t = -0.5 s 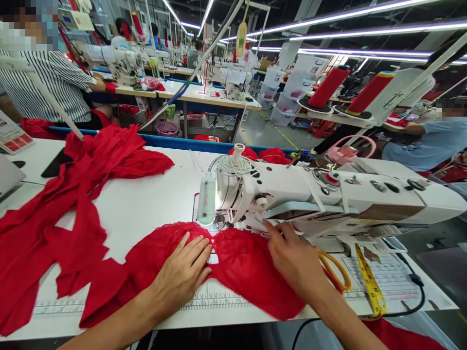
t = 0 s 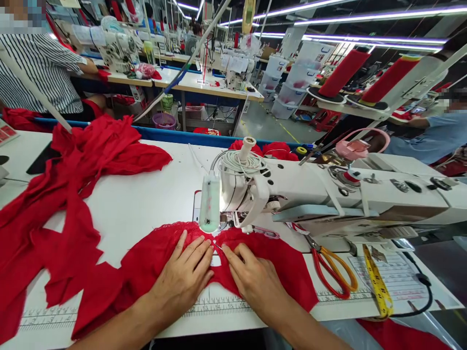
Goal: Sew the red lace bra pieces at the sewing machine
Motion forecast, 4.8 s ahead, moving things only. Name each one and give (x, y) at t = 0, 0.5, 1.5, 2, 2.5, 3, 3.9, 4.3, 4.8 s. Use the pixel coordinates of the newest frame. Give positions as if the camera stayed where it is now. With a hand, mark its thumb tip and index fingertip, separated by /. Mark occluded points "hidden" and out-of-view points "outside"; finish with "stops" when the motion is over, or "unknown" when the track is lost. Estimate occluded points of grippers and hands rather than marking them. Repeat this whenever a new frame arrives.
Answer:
thin metal pick tool: (219, 248) (217, 248) (218, 247) hidden hidden hidden (231, 270) (233, 273) (235, 277)
left hand: (210, 265)/(217, 249) (210, 264)/(217, 251) (209, 265)/(216, 251) (210, 267)/(217, 251) (202, 256)/(213, 248) (204, 262)/(209, 235) (207, 268)/(211, 231) (205, 268)/(209, 233) (203, 274)/(214, 257)
right hand: (235, 259)/(222, 244) (237, 264)/(219, 242) (231, 259)/(220, 243) (229, 261)/(218, 240) (247, 249)/(237, 246) (218, 265)/(219, 238) (218, 277)/(221, 239) (219, 277)/(221, 238) (220, 286)/(217, 259)

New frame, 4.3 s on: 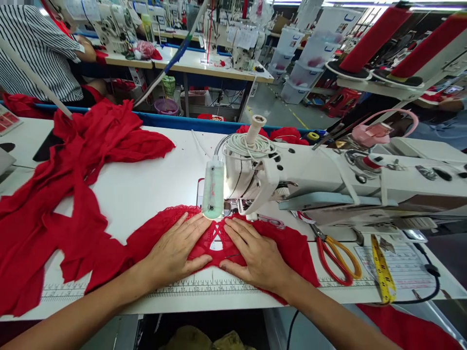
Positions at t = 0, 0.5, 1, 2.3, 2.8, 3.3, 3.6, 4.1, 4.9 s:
red lace bra: (217, 243) (217, 247) (217, 246) (218, 245) (217, 245) (217, 243) (217, 244) (213, 259) (214, 272)
thin metal pick tool: (235, 259) (237, 262) (239, 266) (240, 276) (249, 268) (246, 286) (245, 299) (241, 325) (234, 240)
left hand: (208, 253)/(212, 220) (206, 258)/(217, 243) (209, 249)/(215, 234) (213, 257)/(219, 237) (208, 241)/(219, 227) (212, 251)/(214, 222) (211, 242)/(212, 216) (201, 244)/(202, 252) (202, 272)/(205, 274)
right hand: (221, 261)/(224, 226) (223, 269)/(220, 245) (229, 251)/(222, 238) (233, 251)/(223, 245) (235, 247)/(223, 240) (222, 258)/(221, 229) (242, 229)/(231, 216) (240, 278)/(231, 271) (217, 255)/(206, 249)

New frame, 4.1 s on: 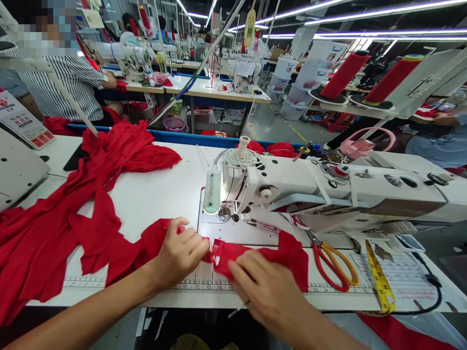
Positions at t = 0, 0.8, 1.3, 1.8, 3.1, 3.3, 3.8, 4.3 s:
red lace bra: (214, 255) (214, 267) (209, 263) stops
thin metal pick tool: (236, 311) (232, 239) (222, 244) (226, 251) (218, 257) (218, 257) (218, 257) (217, 253)
left hand: (203, 242)/(204, 249) (204, 263)/(206, 268) (202, 247)/(209, 250) (200, 241)/(205, 251) (199, 251)/(207, 251) stops
right hand: (236, 270)/(229, 265) (218, 253)/(207, 247) (219, 248)/(209, 242) (224, 255)/(218, 254) (221, 251)/(227, 262) (222, 252)/(228, 263) (222, 251)/(229, 263) (222, 245)/(228, 265)

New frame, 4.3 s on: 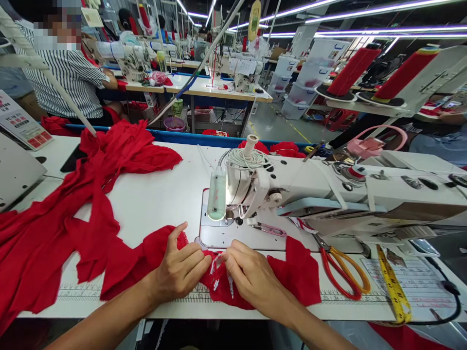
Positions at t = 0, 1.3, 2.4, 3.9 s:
red lace bra: (215, 272) (212, 275) (212, 277) (220, 255)
thin metal pick tool: (221, 261) (226, 284) (227, 279) (239, 278)
left hand: (205, 260)/(210, 262) (202, 256)/(212, 259) (206, 255)/(211, 261) (214, 257)/(222, 244)
right hand: (226, 251)/(233, 273) (223, 262)/(216, 267) (224, 267)/(220, 273) (233, 262)/(225, 248)

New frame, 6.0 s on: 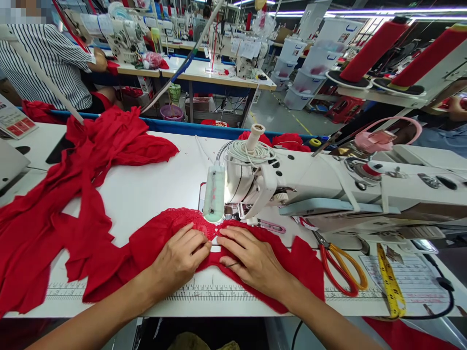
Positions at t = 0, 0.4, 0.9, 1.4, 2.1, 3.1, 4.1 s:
left hand: (203, 245)/(212, 247) (205, 245)/(213, 238) (207, 248)/(213, 237) (207, 248)/(214, 233) (206, 248)/(218, 231) (208, 249)/(216, 230) (207, 261)/(211, 226)
right hand: (221, 258)/(216, 238) (220, 257)/(218, 232) (222, 258)/(220, 232) (223, 256)/(222, 234) (221, 253)/(219, 232) (221, 257)/(222, 231) (228, 270)/(227, 233)

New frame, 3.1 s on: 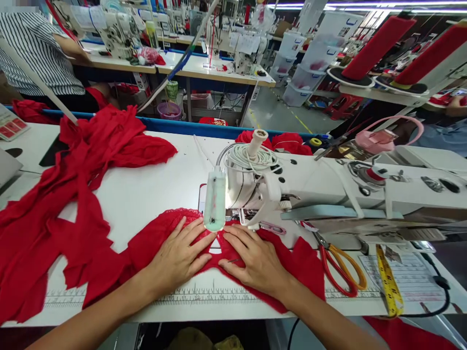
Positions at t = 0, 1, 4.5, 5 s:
red lace bra: (215, 249) (215, 249) (216, 263) (213, 254)
thin metal pick tool: (230, 262) hidden hidden (246, 270)
white and yellow measuring tape: hidden hidden outside (218, 275)
left hand: (208, 252)/(216, 232) (208, 265)/(211, 229) outside (201, 286)/(209, 273)
right hand: (222, 260)/(222, 233) (228, 273)/(227, 235) outside (227, 275)/(239, 294)

